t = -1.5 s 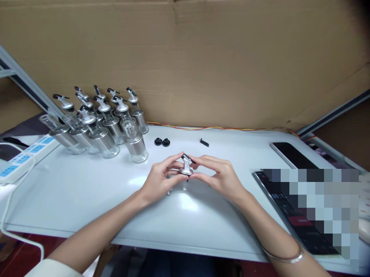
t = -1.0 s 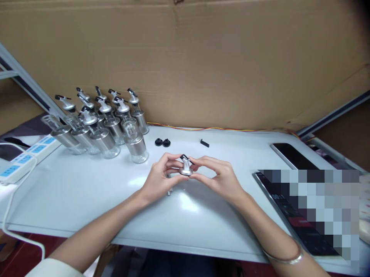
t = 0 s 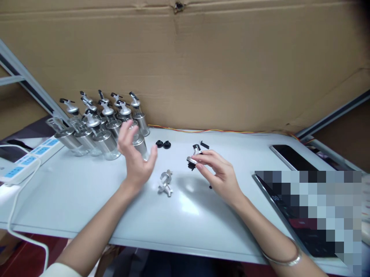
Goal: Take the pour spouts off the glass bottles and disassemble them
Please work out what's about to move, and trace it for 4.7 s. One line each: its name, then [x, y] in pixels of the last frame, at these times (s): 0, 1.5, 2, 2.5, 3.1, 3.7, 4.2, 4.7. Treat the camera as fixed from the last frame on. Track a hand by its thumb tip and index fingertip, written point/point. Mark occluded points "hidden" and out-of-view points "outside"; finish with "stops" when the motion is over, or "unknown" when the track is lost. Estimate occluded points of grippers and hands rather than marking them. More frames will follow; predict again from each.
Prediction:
silver pour spout with black lever and stopper: [194, 158] [231, 151] [215, 152] [208, 153] [204, 157] [194, 156] [131, 114] [114, 121]
glass bottle with steel sleeve: [139, 145] [197, 176] [200, 174] [197, 175] [196, 177] [192, 171] [140, 138] [125, 144]
left hand: [156, 147]/[140, 127] [194, 187]/[207, 178] [195, 191]/[209, 181] [195, 191]/[203, 185] [195, 192]/[202, 187] [188, 184]/[202, 178] [144, 143]/[143, 131] [131, 149]/[129, 137]
right hand: [198, 164]/[192, 159] [212, 171]/[236, 147] [200, 174]/[211, 152] [198, 172]/[204, 158] [200, 173]/[201, 163] [200, 179]/[220, 154] [208, 167]/[223, 144] [207, 164]/[220, 142]

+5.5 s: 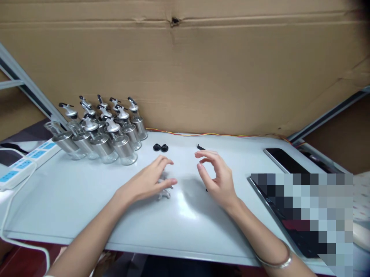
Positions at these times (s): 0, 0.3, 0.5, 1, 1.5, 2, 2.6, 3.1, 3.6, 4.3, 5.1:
silver pour spout body: [167, 185] [167, 185] [163, 180] [167, 167] [184, 182] [184, 184] [187, 186] [188, 187] [186, 185] stops
small black spout tip: hidden hidden hidden [207, 186] [207, 186] [207, 186] [207, 186] [208, 186] [194, 171] [193, 174] [192, 176]
left hand: [174, 180]/[174, 167] [171, 189]/[171, 184] [164, 179]/[166, 179] [169, 168]/[168, 170] [185, 175]/[186, 183] [193, 192]/[191, 188] [197, 201]/[191, 194] [198, 204]/[196, 192] [197, 201]/[194, 191] [196, 202]/[194, 192] [194, 197]/[190, 195]
right hand: [200, 165]/[196, 156] [198, 166]/[192, 160] [198, 166]/[193, 160] [202, 161]/[198, 154] [187, 176]/[182, 177] [187, 176]/[184, 179] [198, 168]/[194, 172] [213, 187]/[208, 187] [195, 172]/[191, 171] [194, 176]/[193, 174] [193, 174]/[186, 174]

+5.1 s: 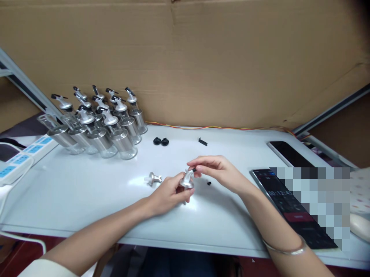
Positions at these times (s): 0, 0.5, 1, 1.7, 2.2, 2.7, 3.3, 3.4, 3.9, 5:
silver pour spout body: [187, 180] [186, 185] [187, 184] [191, 177] [187, 173] [198, 156] [211, 151] [213, 151] [198, 162] [191, 165]
black ribbed rubber stopper: [165, 142] [165, 142] [165, 142] [165, 142] [165, 142] [165, 142] [187, 154] [194, 172] [183, 165] [183, 167]
small black spout tip: [194, 170] [192, 176] [194, 176] [203, 173] hidden hidden hidden hidden hidden hidden
left hand: [195, 191]/[191, 189] [194, 194]/[195, 197] [194, 195]/[196, 189] [191, 183]/[190, 188] [192, 183]/[186, 181] [164, 143]/[167, 138] [185, 157]/[184, 153] [192, 174]/[190, 169] [183, 168]/[182, 161] [183, 171]/[185, 165]
right hand: [194, 168]/[187, 168] [194, 176]/[181, 177] [195, 176]/[186, 177] [194, 162]/[193, 171] [188, 172]/[184, 168] [199, 155]/[196, 157] [215, 150]/[215, 152] [218, 150]/[218, 151] [198, 160]/[202, 162] [193, 166]/[192, 165]

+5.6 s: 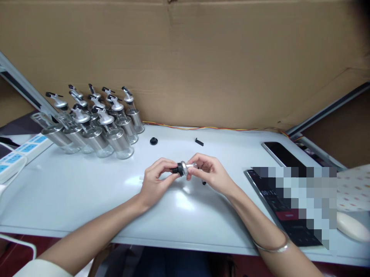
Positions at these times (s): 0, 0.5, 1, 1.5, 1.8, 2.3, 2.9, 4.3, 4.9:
silver pour spout body: [187, 168] [184, 170] [183, 162] [184, 160] [183, 161] [183, 164] [182, 169] [181, 167] [180, 164]
black ribbed rubber stopper: [179, 169] [177, 171] [174, 163] [181, 164] [181, 165] [180, 170] [180, 175] [180, 173] [180, 169]
left hand: [179, 173]/[179, 169] [179, 174]/[180, 172] [177, 168]/[178, 164] [177, 169]/[181, 162] [181, 166]/[180, 161] [182, 173]/[177, 168] [180, 181]/[176, 174] [180, 173]/[182, 167] [183, 175]/[183, 164]
right hand: [186, 169]/[188, 169] [184, 171]/[186, 171] [184, 163]/[183, 161] [185, 165]/[181, 161] [184, 165]/[182, 163] [180, 173]/[180, 168] [182, 182]/[183, 175] [182, 176]/[183, 175] [184, 177]/[185, 168]

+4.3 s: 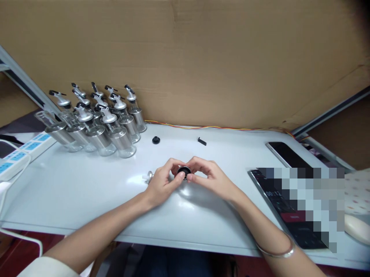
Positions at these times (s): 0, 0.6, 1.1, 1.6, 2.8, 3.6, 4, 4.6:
left hand: [183, 173]/[185, 167] [186, 174]/[187, 163] [185, 175]/[187, 164] [188, 174]/[183, 159] [186, 176]/[180, 155] [185, 174]/[188, 155] [186, 173]/[181, 163] [187, 173]/[183, 162]
right hand: [185, 176]/[186, 175] [187, 177]/[188, 168] [186, 169]/[188, 169] [191, 168]/[190, 168] [187, 172]/[188, 168] [184, 174]/[185, 169] [189, 166]/[189, 160] [198, 160]/[200, 150]

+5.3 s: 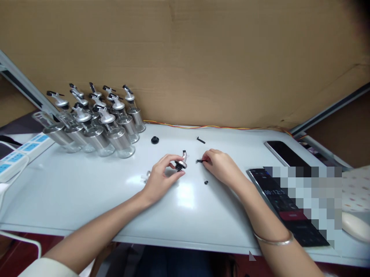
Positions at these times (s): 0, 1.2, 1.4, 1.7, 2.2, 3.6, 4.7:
silver pour spout body: [183, 162] [184, 167] [182, 167] [183, 166] [181, 165] [180, 161] [193, 151]
black ribbed rubber stopper: [179, 167] [181, 175] [181, 174] [181, 174] [180, 173] [180, 168] [190, 160]
small black spout tip: [184, 152] [183, 158] [182, 156] [181, 156] [178, 155] [176, 152] [194, 142]
black plastic spout lever: [200, 161] [186, 156] [186, 155] [185, 155] [183, 155] [180, 152] [196, 143]
left hand: [182, 171]/[184, 160] [188, 181]/[181, 171] [187, 180]/[179, 158] [187, 180]/[182, 153] [186, 178]/[178, 154] [183, 171]/[182, 163] [84, 127]/[57, 120]
right hand: [208, 161]/[204, 163] [192, 159]/[193, 162] [190, 160]/[191, 162] [189, 161]/[187, 158] [182, 173]/[183, 158] [184, 170]/[181, 163] [192, 158]/[199, 156]

